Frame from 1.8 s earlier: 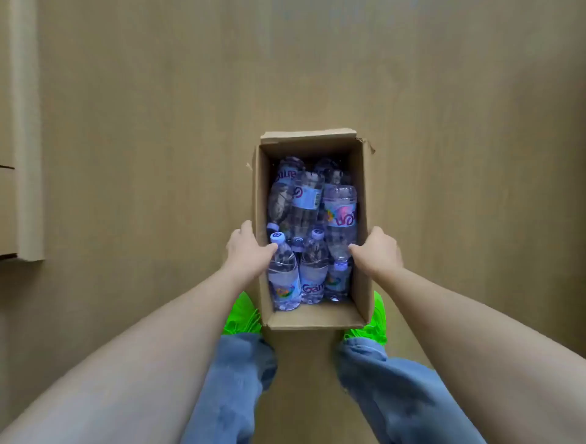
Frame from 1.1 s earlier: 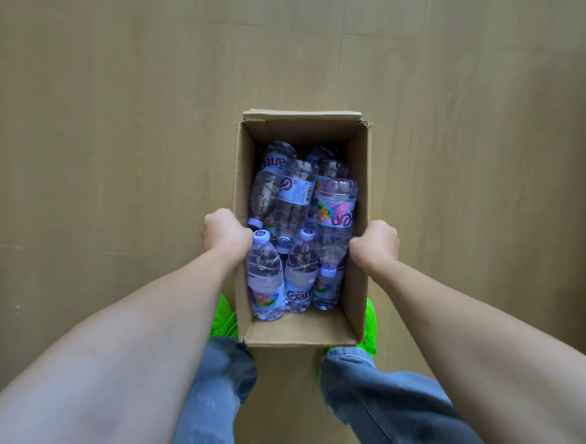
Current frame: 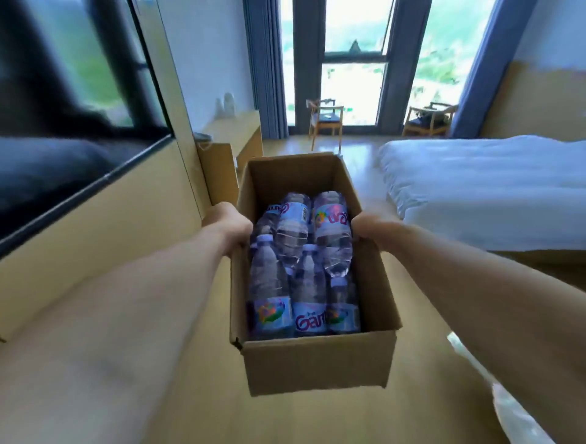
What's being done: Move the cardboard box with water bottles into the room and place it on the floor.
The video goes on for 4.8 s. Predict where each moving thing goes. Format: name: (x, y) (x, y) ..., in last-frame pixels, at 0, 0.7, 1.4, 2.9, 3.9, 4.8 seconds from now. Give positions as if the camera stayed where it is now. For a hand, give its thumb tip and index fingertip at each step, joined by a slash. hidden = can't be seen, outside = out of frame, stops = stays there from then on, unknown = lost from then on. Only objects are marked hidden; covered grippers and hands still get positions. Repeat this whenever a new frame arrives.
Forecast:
open cardboard box: (311, 275) (315, 183) (298, 131) (292, 99) (281, 118) (280, 166)
left hand: (244, 242)/(242, 236) (260, 137)/(256, 127) (266, 107)/(264, 102) (276, 90)/(276, 87) (269, 117)/(269, 116) (278, 170)/(277, 171)
right hand: (356, 237)/(356, 231) (357, 142)/(364, 131) (320, 111)/(322, 104) (302, 91)/(303, 87) (290, 115)/(291, 115) (283, 162)/(283, 160)

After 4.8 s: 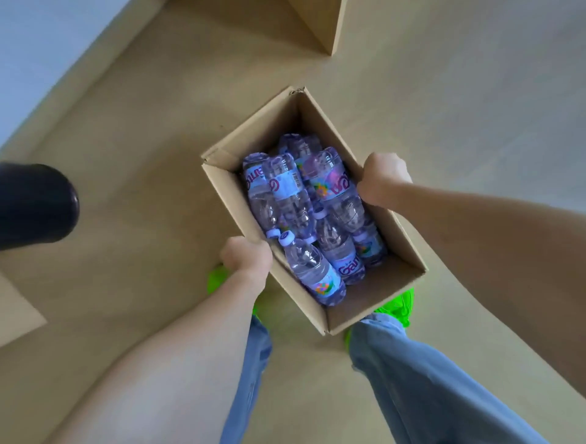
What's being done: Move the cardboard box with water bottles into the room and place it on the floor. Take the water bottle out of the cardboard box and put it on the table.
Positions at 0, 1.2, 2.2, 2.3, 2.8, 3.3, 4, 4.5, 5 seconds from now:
water bottle with pink label: (335, 188) (335, 188) (336, 190) (335, 191) (378, 179) hidden hidden hidden hidden
water bottle with colorful label: (313, 269) (313, 269) (314, 266) (314, 267) (365, 264) hidden hidden hidden hidden
left hand: (262, 248)/(257, 249) (289, 233)/(298, 193) (314, 211)/(350, 199) (314, 208)/(345, 199) (342, 194)/(374, 160) unknown
right hand: (371, 183)/(372, 183) (306, 295)/(334, 282) (315, 274)/(317, 257) (316, 277)/(319, 257) (353, 286)/(378, 274) unknown

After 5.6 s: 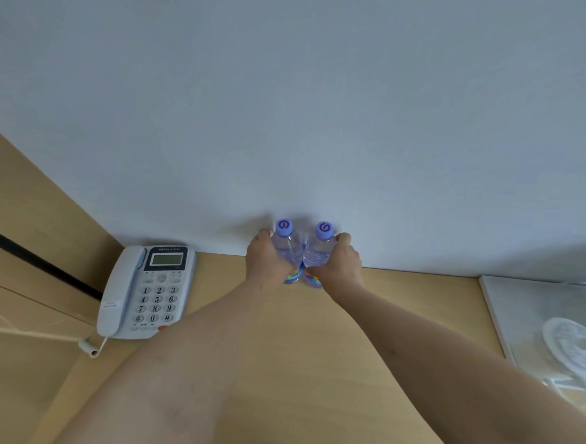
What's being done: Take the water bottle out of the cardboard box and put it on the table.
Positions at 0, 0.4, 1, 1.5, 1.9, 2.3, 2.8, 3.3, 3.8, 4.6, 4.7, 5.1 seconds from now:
water bottle with blue label: outside outside outside outside outside outside outside outside outside outside outside (573, 345)
left hand: (294, 266)/(276, 241) (296, 259)/(272, 221) (442, 405)/(437, 339) outside outside outside outside outside outside outside outside outside
right hand: (306, 273)/(333, 249) (316, 280)/(343, 247) (446, 439)/(508, 399) outside outside outside outside outside outside unknown

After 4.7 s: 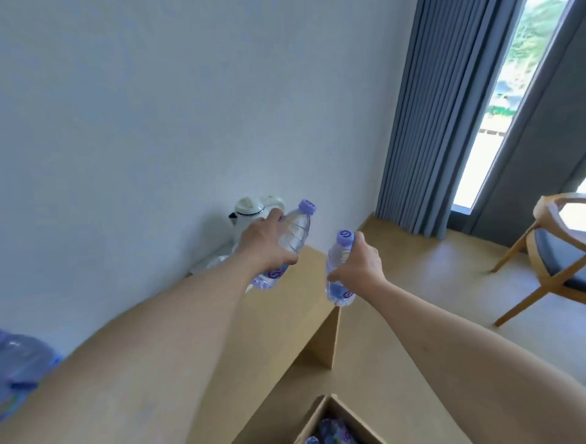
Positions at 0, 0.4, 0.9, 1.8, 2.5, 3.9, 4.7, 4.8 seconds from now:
water bottle with blue label: (285, 244) (115, 272) (41, 329) (57, 335) (56, 331) hidden hidden hidden
water bottle with blue Ganten label: (342, 268) (185, 280) (94, 312) (97, 312) (89, 311) (54, 314) stops
left hand: (294, 257)/(283, 226) (125, 284)/(99, 251) (38, 336)/(14, 317) (32, 319)/(47, 306) (33, 323)/(45, 295) (377, 323)/(374, 289) outside/(354, 433) outside/(349, 442)
right hand: (328, 278)/(345, 249) (174, 289)/(196, 255) (83, 329)/(101, 290) (100, 330)/(108, 299) (96, 324)/(102, 292) (388, 347)/(412, 307) outside outside

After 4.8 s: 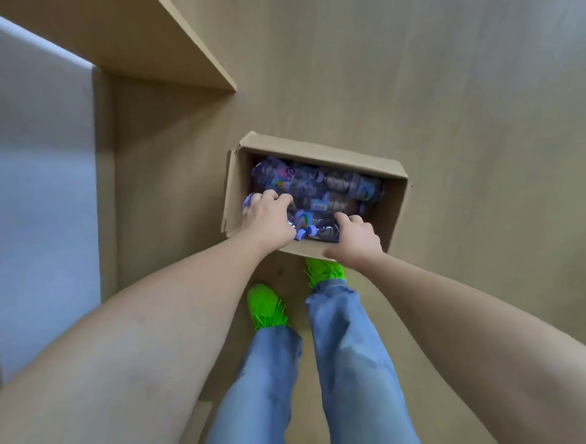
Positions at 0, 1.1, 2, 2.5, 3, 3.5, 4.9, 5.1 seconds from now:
water bottle with blue Ganten label: (270, 218) (282, 214) hidden hidden hidden hidden hidden hidden
left hand: (290, 226)/(290, 202) (277, 221)/(288, 207) unknown
right hand: (325, 253)/(336, 221) (327, 237)/(326, 222) unknown

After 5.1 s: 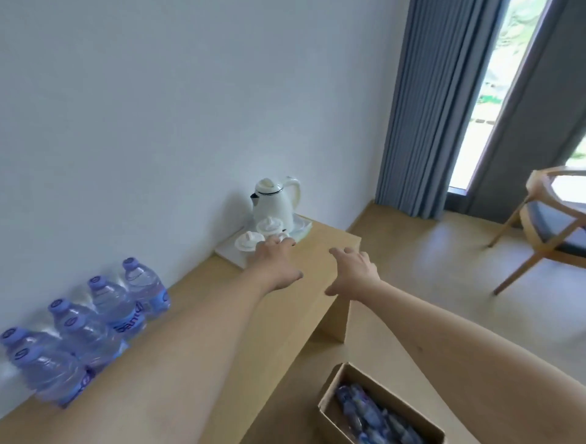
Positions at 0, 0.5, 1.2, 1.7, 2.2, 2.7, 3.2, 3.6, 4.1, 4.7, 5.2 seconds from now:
water bottle with pink label: (363, 406) (363, 406) (363, 406) (360, 403) (360, 408) (380, 387) (370, 290) (291, 245) (163, 271) (129, 311) (133, 316)
water bottle with colorful label: (403, 430) (403, 430) (403, 430) (408, 433) (404, 441) (410, 404) (400, 301) (336, 251) (212, 270) (159, 298) (156, 295)
left hand: (303, 274)/(295, 241) (419, 321)/(415, 299) (386, 405)/(385, 389) (370, 424)/(380, 405) (363, 416)/(375, 405) (379, 391)/(381, 374) (383, 294)/(372, 274) (308, 249)/(289, 229) (169, 274)/(148, 258) (134, 307)/(107, 293) (110, 309)/(111, 289)
right hand: (323, 291)/(330, 252) (440, 351)/(447, 325) (403, 432)/(411, 419) (398, 440)/(403, 419) (403, 440)/(402, 427) (407, 408)/(412, 397) (398, 308)/(403, 291) (326, 259)/(337, 234) (195, 283)/(206, 249) (153, 310)/(154, 286) (149, 306)/(155, 284)

